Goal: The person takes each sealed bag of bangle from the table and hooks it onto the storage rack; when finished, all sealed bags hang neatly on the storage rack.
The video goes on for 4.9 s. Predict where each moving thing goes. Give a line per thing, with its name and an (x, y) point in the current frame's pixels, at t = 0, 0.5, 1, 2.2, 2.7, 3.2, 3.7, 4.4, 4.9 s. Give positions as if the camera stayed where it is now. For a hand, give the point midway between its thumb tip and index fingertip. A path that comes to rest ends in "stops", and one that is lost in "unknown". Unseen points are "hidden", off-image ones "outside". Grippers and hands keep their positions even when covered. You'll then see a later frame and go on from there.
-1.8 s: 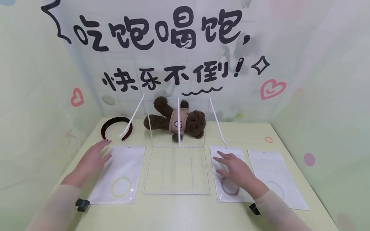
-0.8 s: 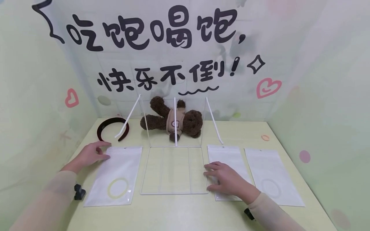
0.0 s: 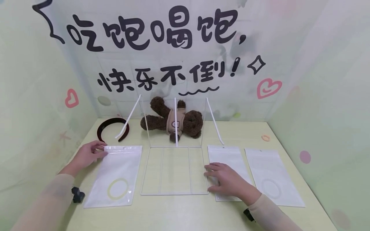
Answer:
sealed bag with yellow bangle: (116, 176) (116, 176) (116, 172) (109, 166) (113, 159) (117, 154) (126, 136) (134, 129) (137, 128)
left hand: (106, 150) (103, 147) (100, 142) (81, 136) unknown

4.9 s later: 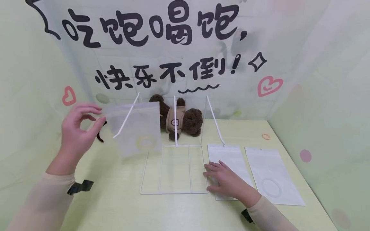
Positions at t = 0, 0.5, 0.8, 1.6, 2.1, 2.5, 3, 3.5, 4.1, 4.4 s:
sealed bag with gray-brown bangle: (228, 160) (228, 160) (228, 160) (228, 160) (228, 160) (228, 160) (228, 160) (228, 160) (228, 174) (226, 175)
left hand: (99, 115) (122, 159) (133, 174) (142, 185) stops

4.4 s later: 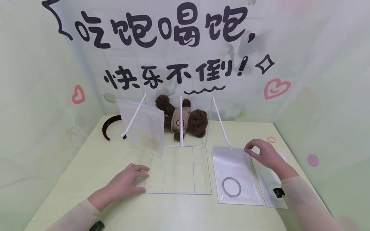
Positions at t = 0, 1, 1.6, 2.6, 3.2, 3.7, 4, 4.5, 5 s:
sealed bag with gray-brown bangle: (235, 175) (232, 173) (225, 171) (196, 159) (192, 152) (188, 136) (185, 133) (181, 133) (181, 133)
right hand: (248, 151) (250, 149) (240, 149) (205, 138) (204, 128) (203, 114) (205, 112) (232, 118) (261, 142)

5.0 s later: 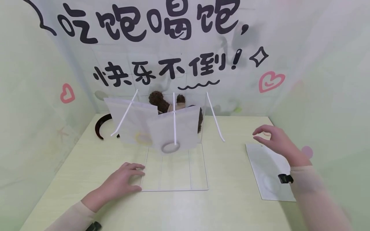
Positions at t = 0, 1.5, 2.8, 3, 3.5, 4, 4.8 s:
sealed bag with pale white bangle: (271, 172) (271, 172) (276, 174) (276, 175) (271, 177) (267, 182) (246, 169)
right hand: (256, 137) (275, 149) (282, 148) (282, 147) (280, 145) (279, 145) (255, 144)

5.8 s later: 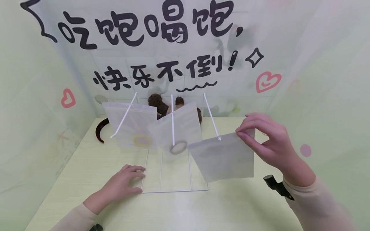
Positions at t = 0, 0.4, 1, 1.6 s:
sealed bag with pale white bangle: (225, 157) (220, 146) (212, 133) (207, 126)
right hand: (242, 134) (235, 124) (227, 110) (229, 106)

